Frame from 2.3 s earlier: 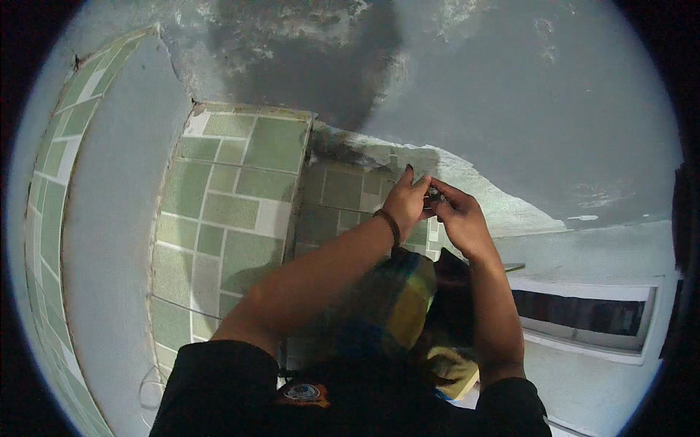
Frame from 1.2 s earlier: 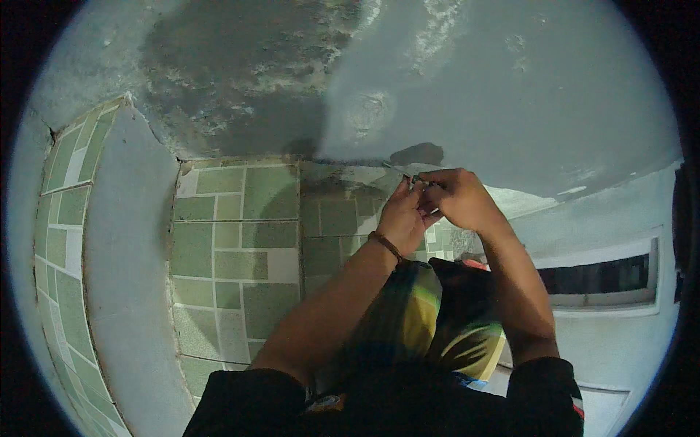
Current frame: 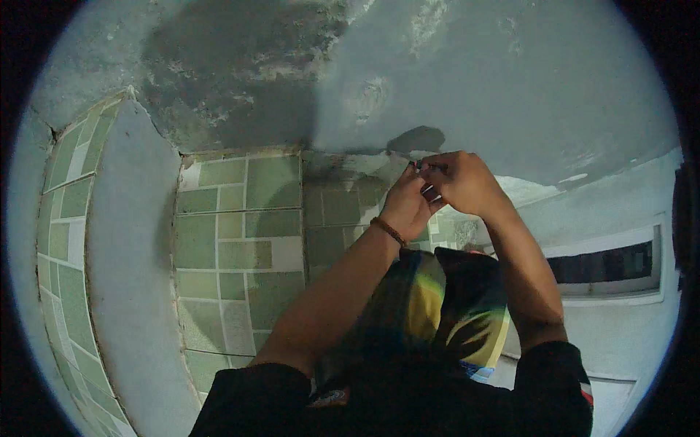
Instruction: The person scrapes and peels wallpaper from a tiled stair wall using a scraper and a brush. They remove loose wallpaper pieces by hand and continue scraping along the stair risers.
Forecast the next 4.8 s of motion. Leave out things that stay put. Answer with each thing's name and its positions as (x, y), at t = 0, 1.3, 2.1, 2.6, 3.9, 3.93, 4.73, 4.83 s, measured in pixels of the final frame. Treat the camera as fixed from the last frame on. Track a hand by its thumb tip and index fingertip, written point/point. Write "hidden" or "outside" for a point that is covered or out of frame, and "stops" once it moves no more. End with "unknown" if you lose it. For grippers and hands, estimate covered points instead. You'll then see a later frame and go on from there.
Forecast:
small metal scraper knife: (420, 167) (430, 166) (419, 168) (421, 168) (432, 165) (435, 164) (430, 164) (429, 166)
left hand: (425, 168)/(429, 160) (430, 171)/(436, 168) (424, 174)/(431, 165) (423, 168)/(436, 168) (438, 171)/(447, 168) (437, 170)/(447, 168) (442, 176)/(444, 164) (441, 176)/(444, 163)
right hand: (432, 170)/(426, 165) (446, 172)/(439, 164) (435, 173)/(427, 166) (436, 174)/(428, 168) (453, 175)/(447, 166) stops

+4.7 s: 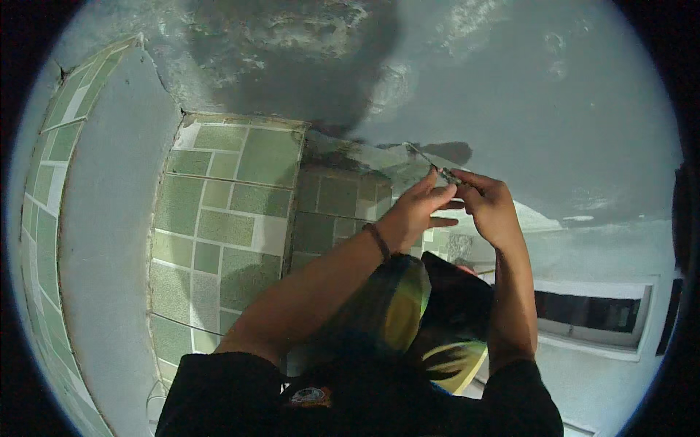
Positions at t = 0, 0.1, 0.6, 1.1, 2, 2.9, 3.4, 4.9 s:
small metal scraper knife: (441, 172) (440, 173) (434, 173) (433, 176) (428, 171) (444, 174) (437, 171) (427, 174)
left hand: (451, 187)/(456, 175) (451, 187)/(456, 173) (450, 181)/(449, 174) (450, 183)/(446, 178) (444, 176)/(441, 175) (457, 188)/(458, 173) (455, 185)/(453, 174) (440, 174)/(442, 167)
right hand: (463, 189)/(455, 174) (464, 188)/(456, 174) (455, 184)/(449, 172) (451, 188)/(442, 178) (442, 182)/(436, 178) (466, 183)/(456, 171) (462, 187)/(452, 175) (439, 182)/(432, 173)

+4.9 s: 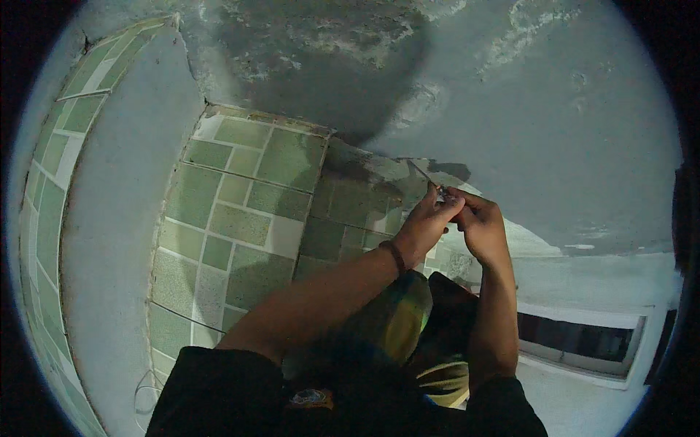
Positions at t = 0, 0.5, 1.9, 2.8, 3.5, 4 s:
left hand: (455, 192)/(455, 186) (449, 192)/(448, 191) (460, 196)/(446, 184) (457, 193)/(450, 187) (448, 193)/(439, 188) (467, 205)/(457, 190)
right hand: (451, 200)/(445, 190) (446, 198)/(439, 197) (464, 201)/(458, 190) (456, 200)/(448, 191) (444, 195)/(437, 194) (472, 209)/(464, 195)

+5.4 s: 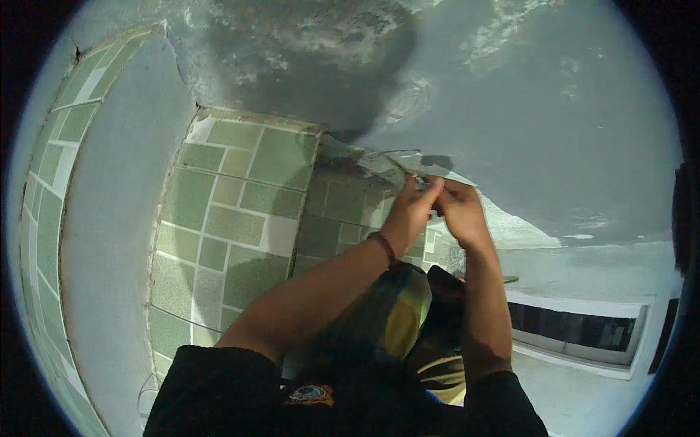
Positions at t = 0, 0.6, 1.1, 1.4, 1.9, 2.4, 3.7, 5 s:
small metal scraper knife: (418, 179) (421, 181) (450, 186) (447, 184) (422, 179) (424, 181) (447, 184) (411, 179)
left hand: (439, 179)/(435, 180) (437, 182)/(430, 179) (465, 200)/(456, 184) (461, 196)/(431, 176) (445, 183)/(428, 170) (443, 183)/(431, 177) (456, 191)/(447, 178) (432, 177)/(410, 172)
right hand: (439, 189)/(429, 186) (435, 188)/(426, 188) (470, 206)/(461, 192) (463, 198)/(453, 184) (443, 190)/(434, 180) (442, 190)/(434, 187) (470, 202)/(459, 188) (427, 187)/(420, 184)

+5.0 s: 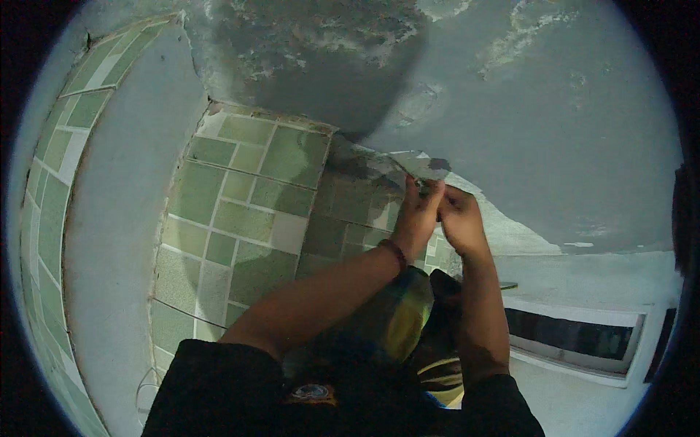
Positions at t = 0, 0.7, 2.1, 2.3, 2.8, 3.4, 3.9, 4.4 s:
small metal scraper knife: (419, 182) (425, 185) (451, 186) (430, 181) (440, 185) (414, 181) (410, 180) (419, 183)
left hand: (440, 182)/(417, 175) (441, 184)/(434, 176) (465, 209)/(448, 183) (453, 192)/(428, 175) (454, 197)/(425, 176) (432, 182)/(426, 178) stops
right hand: (434, 191)/(427, 188) (440, 194)/(433, 188) (469, 199)/(460, 187) (455, 194)/(444, 184) (456, 194)/(446, 187) (431, 190)/(425, 184) stops

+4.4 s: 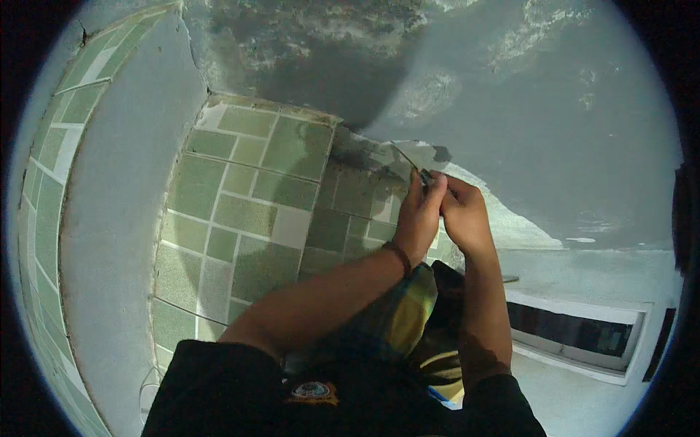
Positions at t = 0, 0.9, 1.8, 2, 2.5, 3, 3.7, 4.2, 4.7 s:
small metal scraper knife: (424, 176) (461, 186) (446, 178) (440, 177) (435, 176) (405, 171) (419, 191) (416, 186) (449, 199)
left hand: (437, 174)/(432, 172) (472, 205)/(449, 176) (464, 195)/(432, 170) (460, 191)/(424, 168) (450, 187)/(423, 167) (420, 171)/(421, 167) (434, 194)/(430, 188) (371, 230)/(357, 215) (411, 332)/(399, 322)
right hand: (434, 181)/(429, 176) (481, 203)/(473, 187) (466, 196)/(456, 181) (459, 195)/(449, 180) (446, 190)/(438, 178) (419, 180)/(413, 173) (425, 200)/(415, 189) (418, 194)/(411, 178) (454, 210)/(449, 189)

